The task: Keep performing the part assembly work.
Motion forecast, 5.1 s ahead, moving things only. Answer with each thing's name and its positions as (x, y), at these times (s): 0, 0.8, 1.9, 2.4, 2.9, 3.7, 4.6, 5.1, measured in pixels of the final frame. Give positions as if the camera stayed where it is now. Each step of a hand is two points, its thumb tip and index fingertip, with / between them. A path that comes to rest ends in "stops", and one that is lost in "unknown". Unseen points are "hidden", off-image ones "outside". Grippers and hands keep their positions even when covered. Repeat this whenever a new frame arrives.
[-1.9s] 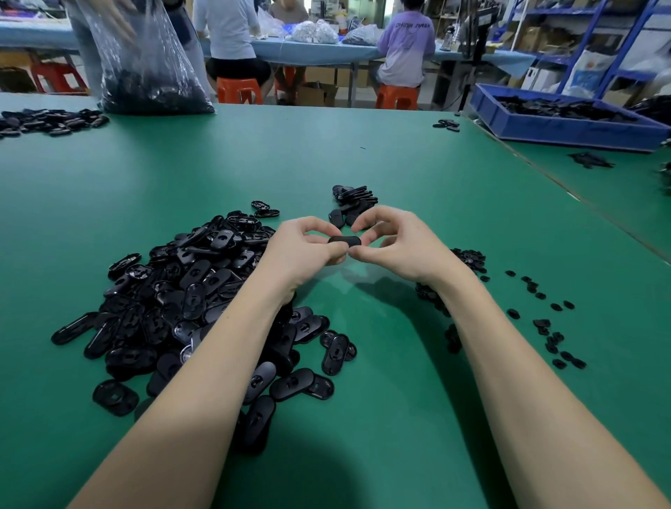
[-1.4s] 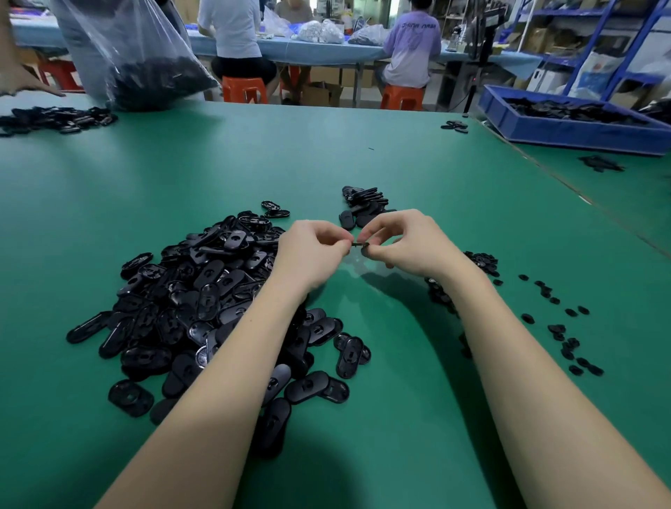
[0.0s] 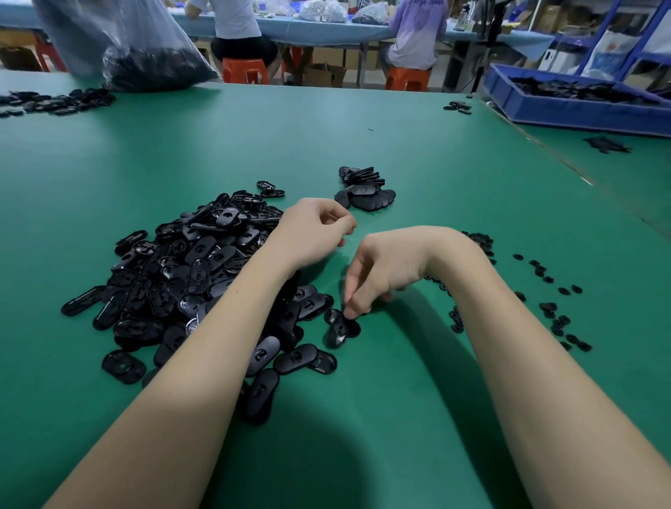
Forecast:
black oval plastic plate: (343, 322) (346, 317) (359, 222) (355, 223) (362, 220) (365, 216) (358, 217) (356, 217)
left hand: (353, 221)/(355, 229) (353, 223)/(356, 231) (349, 232)/(356, 217) (350, 237)/(352, 214) (354, 238)/(360, 215) (356, 232)/(365, 212) (359, 227)/(359, 216) (359, 224)/(359, 214)
right hand: (345, 315)/(350, 310) (347, 302)/(347, 302) (424, 251)/(427, 249) (390, 219)/(392, 220) (378, 225)/(374, 218) (369, 216)/(371, 215) (363, 223)/(372, 224) (362, 224)/(373, 223)

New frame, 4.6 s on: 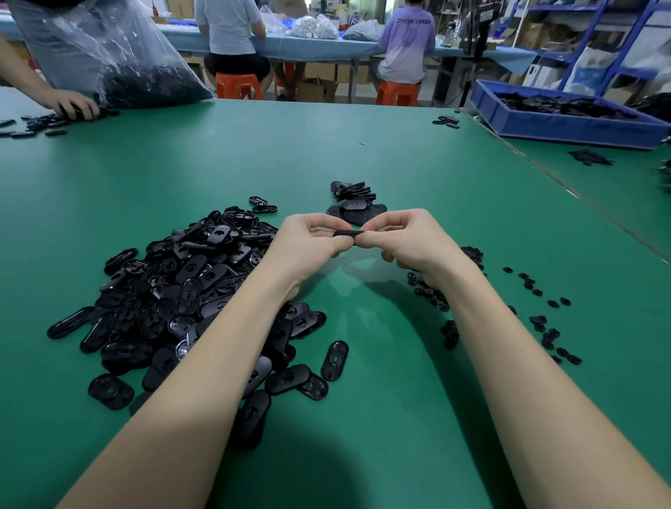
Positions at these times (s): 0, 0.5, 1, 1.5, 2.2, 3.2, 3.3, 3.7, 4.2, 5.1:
black oval plastic plate: (349, 233) (348, 233) (346, 222) (352, 202) stops
black oval plastic plate: (303, 322) (303, 322) (303, 322) (303, 322) (303, 322) (356, 247) (359, 244) (353, 240) stops
left hand: (351, 243)/(350, 232) (351, 239)/(350, 230) (342, 229)/(340, 217) (328, 224)/(331, 226) (330, 225)/(335, 229) (352, 241)/(359, 242) (350, 242)/(358, 240) (343, 247)/(352, 237) (343, 254)/(346, 233) (351, 222)/(352, 225)
right hand: (354, 239)/(364, 240) (354, 239)/(365, 239) (357, 231)/(360, 220) (361, 202)/(363, 191) (314, 328)/(306, 307) (364, 247)/(369, 245) (373, 245)/(377, 246) (401, 285)/(399, 272) (363, 242)/(364, 239) (357, 235)/(369, 234)

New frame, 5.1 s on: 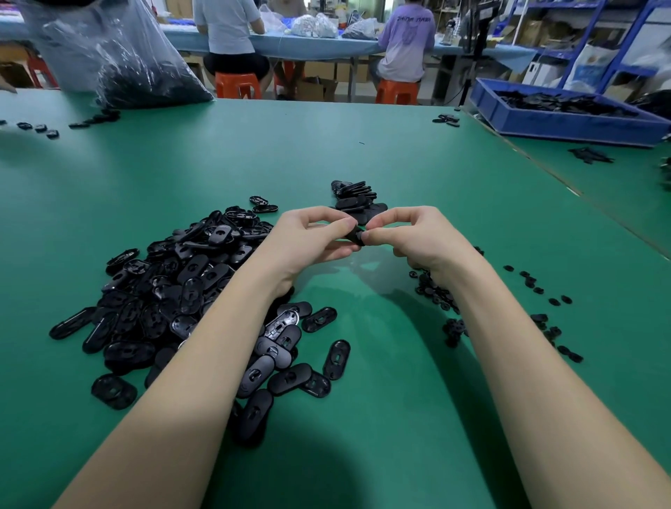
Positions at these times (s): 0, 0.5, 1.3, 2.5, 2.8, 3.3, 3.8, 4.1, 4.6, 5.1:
black oval plastic plate: (354, 236) (356, 239) (347, 233) (349, 204) (355, 207) (351, 212) (351, 212) (351, 212) (351, 212) hidden
black oval plastic plate: (320, 319) (320, 319) (320, 319) (320, 319) (320, 319) (319, 319) (360, 252) (350, 247) (358, 240) (350, 230)
left hand: (352, 222)/(354, 224) (357, 225)/(358, 230) (345, 245)/(350, 232) (330, 220)/(328, 221) (333, 223)/(333, 225) (335, 226)/(336, 228) (358, 245)/(362, 242) (348, 247)/(356, 232) (339, 244)/(345, 233) (342, 244)/(342, 233)
right hand: (358, 235)/(370, 233) (358, 239)/(373, 237) (352, 238)/(360, 241) (362, 204)/(362, 196) (364, 205)/(366, 192) (330, 321)/(321, 307) (359, 252)/(366, 245) (390, 250)/(386, 243) (413, 268)/(414, 265) (401, 256)/(399, 257)

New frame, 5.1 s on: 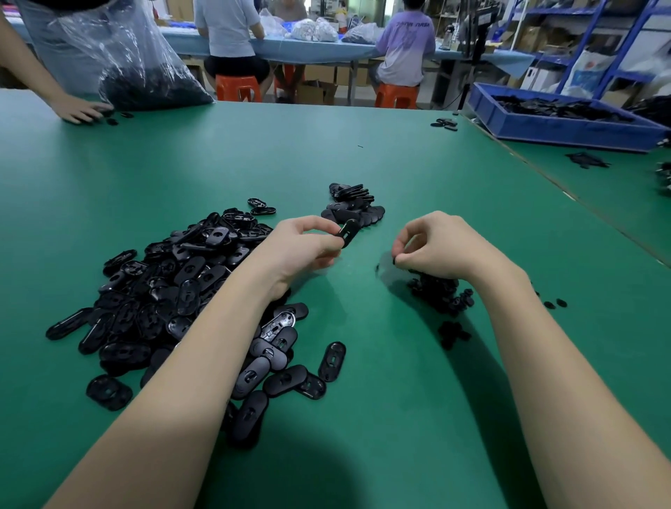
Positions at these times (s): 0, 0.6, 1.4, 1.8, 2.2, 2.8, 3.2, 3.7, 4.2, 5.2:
black oval plastic plate: (347, 233) (353, 227) (354, 231) (349, 228) (347, 228) (345, 232) (342, 235) (350, 214) (348, 217) (343, 224)
small black round insert: (394, 259) (359, 232) hidden hidden hidden hidden hidden hidden hidden hidden
left hand: (339, 247)/(338, 236) (347, 236)/(353, 217) (348, 240)/(356, 221) (348, 231)/(347, 223) (343, 234)/(340, 223) (346, 245)/(348, 231) (345, 245)/(344, 232) (315, 236)/(330, 236) (302, 232)/(329, 236) (325, 242)/(341, 248)
right hand: (398, 259)/(395, 260) (359, 233)/(362, 233) (358, 235)/(364, 232) (348, 222)/(358, 230) (348, 229)/(354, 231) (354, 241)/(363, 240) (350, 241)/(361, 241) (360, 212)/(363, 205) (341, 231)/(336, 233) (332, 351)/(334, 337)

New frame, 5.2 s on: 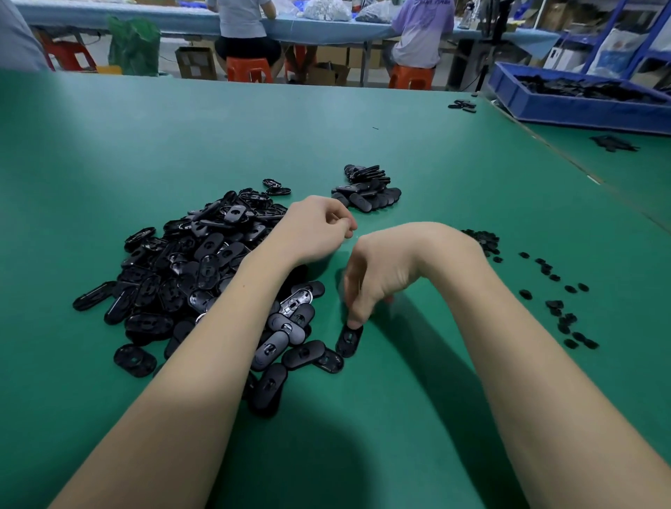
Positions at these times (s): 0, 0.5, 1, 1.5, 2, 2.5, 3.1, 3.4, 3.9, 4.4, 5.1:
black oval plastic plate: (349, 338) (363, 250) (365, 213) (359, 212) (367, 208) (369, 207) (369, 211) (362, 208) (359, 209) (356, 218) (376, 212)
left hand: (341, 221)/(357, 228) (352, 218)/(363, 221) (362, 213)/(369, 199) (354, 215)/(356, 200) (361, 207)/(364, 199) (366, 217)/(375, 199) (362, 219)/(373, 206) (359, 220)/(365, 209) (358, 223)/(359, 209) (355, 225)/(353, 216) (336, 196)/(332, 194)
right hand: (348, 328)/(351, 314) (368, 231)/(366, 235) (388, 216)/(384, 215) (423, 263)/(426, 246) (387, 206)/(384, 207) (381, 203)/(380, 203) (368, 214)/(386, 213) (362, 214)/(380, 215) (366, 212)/(375, 216) (361, 224)/(370, 222) (382, 218)/(386, 210)

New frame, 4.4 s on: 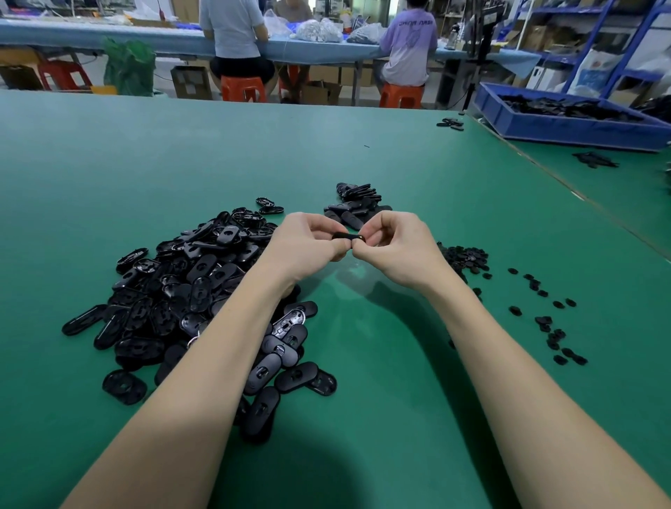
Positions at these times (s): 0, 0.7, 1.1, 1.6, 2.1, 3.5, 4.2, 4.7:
black oval plastic plate: (348, 237) (367, 231) (362, 205) stops
black oval plastic plate: (303, 310) (303, 310) (303, 310) (303, 310) (311, 295) (353, 246) stops
left hand: (347, 244)/(345, 235) (328, 216)/(325, 214) (333, 223)/(334, 226) (327, 213)/(335, 225) (332, 222)/(337, 235) (343, 246)/(346, 243) (337, 254)/(348, 234) (350, 243)/(347, 232)
right hand: (353, 243)/(362, 242) (374, 237)/(377, 229) (367, 202)/(369, 194) (332, 285)/(331, 285) (326, 295)/(324, 286) (422, 273)/(419, 268) (369, 241)/(371, 235) (367, 235)/(373, 233)

